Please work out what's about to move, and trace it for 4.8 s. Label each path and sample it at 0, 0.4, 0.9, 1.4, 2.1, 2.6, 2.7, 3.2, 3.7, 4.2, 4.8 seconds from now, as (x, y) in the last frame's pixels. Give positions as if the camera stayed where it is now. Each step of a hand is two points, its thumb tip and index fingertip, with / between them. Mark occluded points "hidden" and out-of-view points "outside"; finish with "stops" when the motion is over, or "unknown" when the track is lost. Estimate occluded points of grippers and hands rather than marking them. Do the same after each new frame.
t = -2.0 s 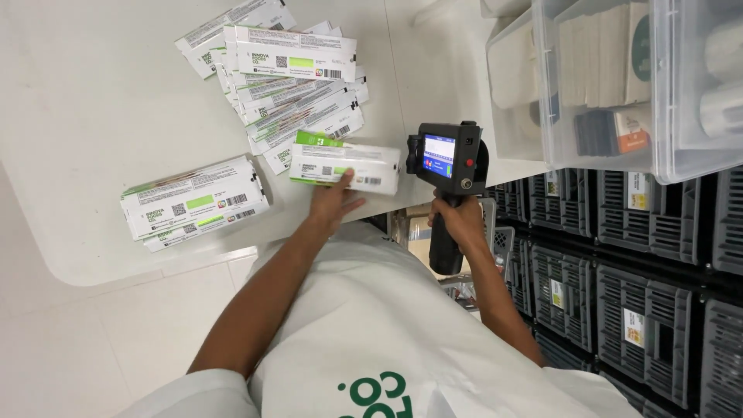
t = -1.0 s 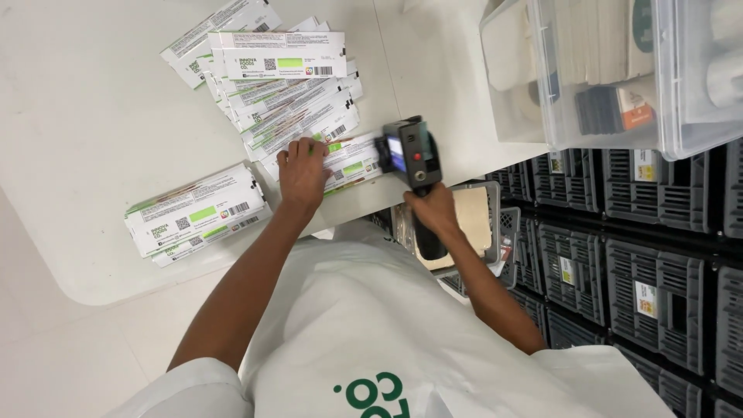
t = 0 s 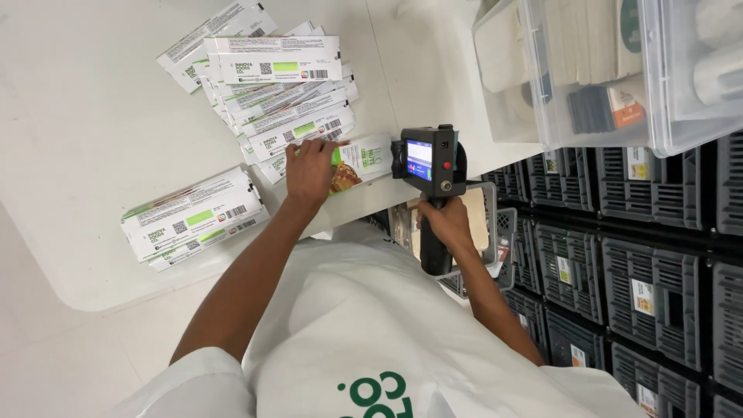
black handheld inkjet printer: (433, 171) (442, 174) (442, 174) (441, 175) (441, 175) (440, 176) (441, 176) (439, 176) (439, 176) (441, 176) (451, 173)
left hand: (330, 170)/(334, 147) (324, 165)/(332, 158) (318, 163)/(326, 153) (324, 171)/(327, 164) (327, 172)/(330, 168) (332, 173)/(331, 171) (335, 173)/(333, 171) (331, 176)/(333, 173) (328, 174)/(334, 170) (327, 177)/(336, 171) (325, 170)/(332, 163)
right hand: (411, 205)/(423, 207) (422, 209)/(430, 212) (420, 211)/(429, 211) (424, 211)/(429, 215) (423, 210)/(431, 213) (421, 213)/(429, 215) (419, 214)/(428, 216) (422, 212)/(427, 216) (418, 214)/(427, 215) (419, 212)/(429, 215) (428, 208)/(433, 209)

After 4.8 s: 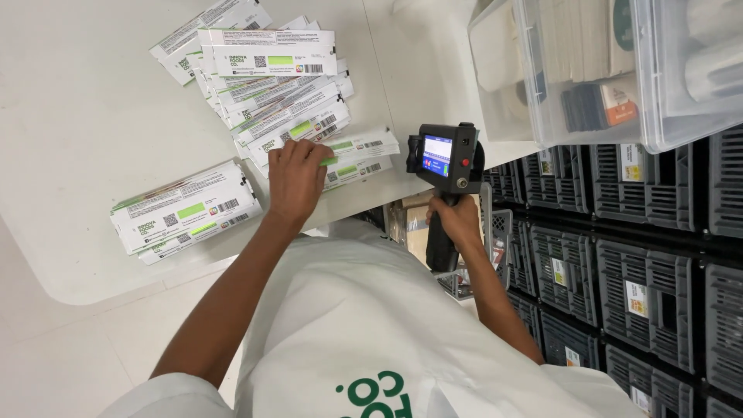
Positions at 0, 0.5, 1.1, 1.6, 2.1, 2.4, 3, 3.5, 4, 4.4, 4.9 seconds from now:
black handheld inkjet printer: (447, 168) (402, 171) (420, 165) (375, 176) (402, 170) (381, 176) (378, 177) (432, 168) (429, 166) (375, 175) (435, 164)
stack of white and green wrappers: (345, 161) (331, 169) stops
white and green wrapper: (346, 151) (337, 162) (337, 160) (304, 123) hidden hidden hidden hidden hidden hidden hidden
white and green wrapper: hidden hidden hidden (328, 168) (316, 123) (306, 121) hidden hidden hidden hidden hidden
white and green wrapper: hidden hidden hidden hidden hidden hidden hidden (342, 162) (337, 148) (307, 128) hidden
left hand: (321, 163)/(328, 156) (316, 173)/(316, 159) (316, 172)/(315, 168) (315, 175)/(313, 163) (288, 147)/(287, 134) (312, 176)/(309, 168) (314, 181)/(309, 167) (313, 179)/(313, 171) (308, 167)/(310, 166) (314, 184)/(311, 176) (316, 181)/(317, 180)
right hand: (424, 203)/(429, 205) (389, 206)/(396, 209) (400, 199)/(412, 202) (367, 211)/(373, 215) (387, 208)/(397, 209) (374, 210)/(378, 217) (373, 213)/(377, 215) (413, 202)/(419, 205) (411, 204)/(415, 210) (374, 211)/(378, 215) (409, 202)/(419, 200)

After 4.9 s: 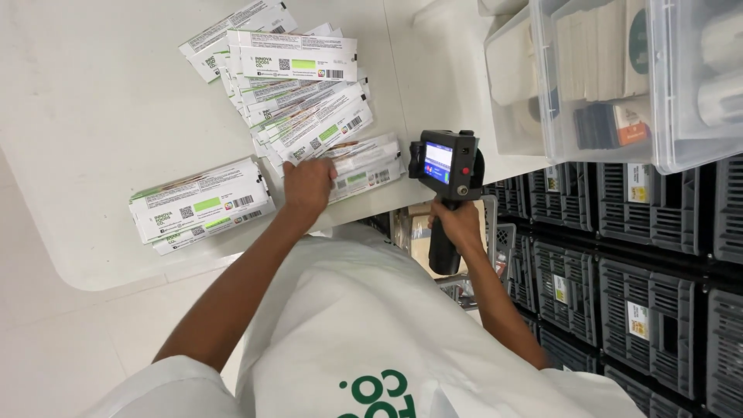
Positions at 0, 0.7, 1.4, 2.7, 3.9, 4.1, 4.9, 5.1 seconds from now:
black handheld inkjet printer: (448, 172) (425, 175) (410, 174) (420, 173) (415, 173) (435, 166) (437, 167) (412, 172)
white and green wrapper: hidden hidden hidden hidden hidden hidden (336, 138) (318, 105)
left hand: (329, 182)/(330, 181) (327, 190)/(326, 184) (326, 187)/(326, 178) (332, 182)/(334, 173) (336, 190)/(332, 180) (332, 184)/(331, 183) (317, 156)/(314, 147) (291, 116)/(290, 107)
right hand: (420, 208)/(429, 206) (413, 208)/(418, 213) (402, 209)/(410, 208) (414, 208)/(418, 212) (409, 208)/(417, 209) (419, 202)/(426, 203) (420, 200)/(429, 201) (404, 207)/(411, 213)

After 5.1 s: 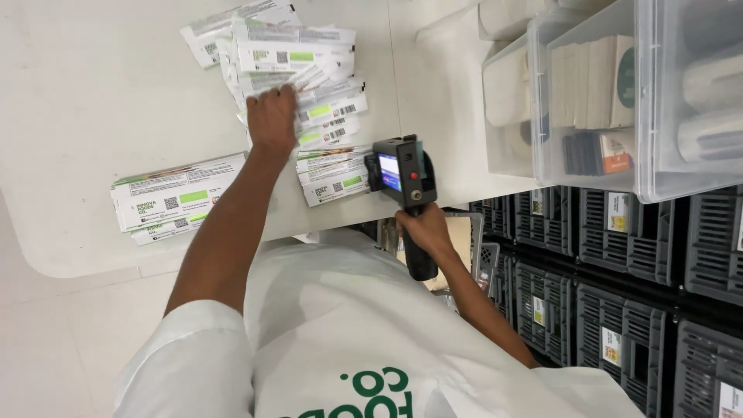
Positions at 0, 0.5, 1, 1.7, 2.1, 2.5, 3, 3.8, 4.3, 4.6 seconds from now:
black handheld inkjet printer: (404, 181) (402, 183) (421, 183) (396, 183) (378, 185) (424, 178) (409, 177) (406, 174) (375, 182) (417, 171)
white and green wrapper: (316, 107) (316, 125) (316, 125) hidden hidden hidden hidden hidden hidden hidden
white and green wrapper: hidden hidden hidden hidden (334, 173) (339, 154) (314, 127) hidden hidden hidden
left hand: (287, 115)/(287, 106) (322, 181)/(320, 171) (320, 178)/(322, 174) (324, 177)/(323, 170) (327, 171)/(328, 158) (318, 166)/(318, 163) (324, 182)/(321, 172) stops
right hand: (393, 215)/(400, 222) (393, 216)/(402, 221) (410, 217)/(413, 223) (387, 215)/(399, 215) (373, 219)/(379, 229) (409, 210)/(414, 214) (395, 211)/(406, 213) (393, 209)/(401, 214) (374, 217)/(382, 221) (403, 203)/(413, 203)

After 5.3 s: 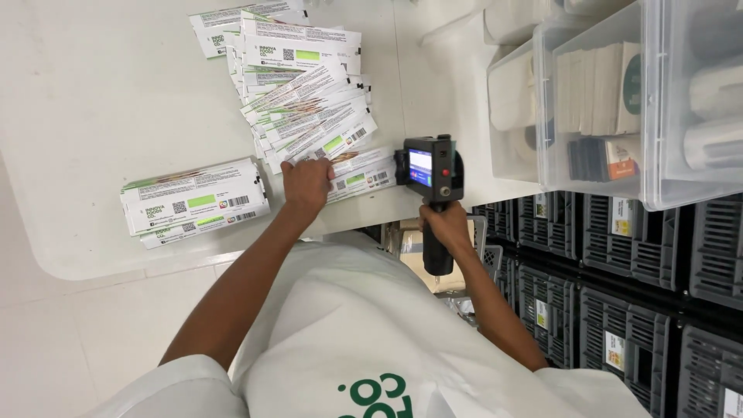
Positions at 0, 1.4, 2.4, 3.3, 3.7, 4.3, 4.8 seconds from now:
black handheld inkjet printer: (432, 178) (421, 180) (387, 190) (385, 189) (432, 177) (435, 173) (435, 171)
white and green wrapper: hidden hidden hidden (344, 179) (346, 155) (342, 133) (342, 133)
left hand: (326, 185)/(326, 182) (327, 188)/(328, 177) (331, 190)/(328, 175) (339, 187)/(335, 173) (324, 174)/(322, 170) (400, 176)/(395, 148) (316, 148)/(381, 150)
right hand: (415, 211)/(421, 213) (410, 212)/(417, 214) (389, 224)/(395, 226) (386, 221)/(394, 227) (414, 212)/(419, 201) (446, 230)/(419, 212) (440, 228)/(412, 211)

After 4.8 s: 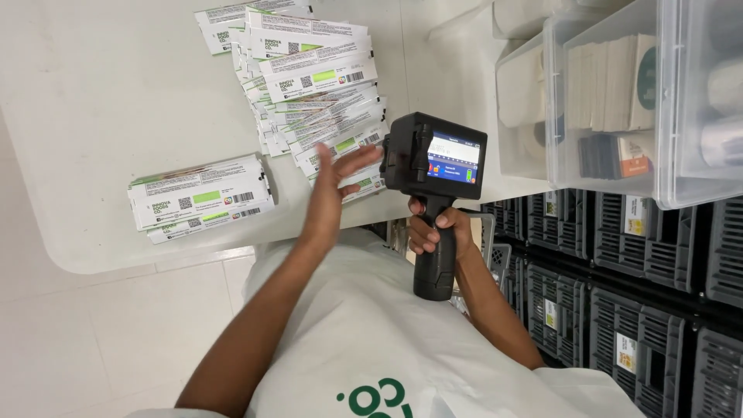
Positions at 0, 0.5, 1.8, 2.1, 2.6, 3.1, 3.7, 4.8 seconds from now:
black handheld inkjet printer: (437, 170) (455, 169) (432, 182) (389, 180) (442, 178) (385, 180) (427, 183) (405, 182)
white and green wrapper: hidden (356, 169) (356, 169) (356, 169) (353, 163) (333, 131) hidden hidden
white and green wrapper: hidden hidden hidden hidden hidden (342, 172) (343, 137) (337, 136)
left hand: (313, 146)/(380, 148) (327, 149)/(324, 161) (350, 181)/(346, 144) (328, 177)/(325, 165) (326, 175)/(326, 172) (328, 176)/(327, 166) (316, 141)/(319, 138) (327, 177)/(327, 172)
right hand: (441, 227)/(414, 209) (450, 222)/(424, 203) (414, 220)/(410, 213) (376, 214)/(384, 217) (418, 209)/(421, 212) (378, 214)/(382, 221) (407, 218)/(411, 221) (396, 215)/(401, 221)

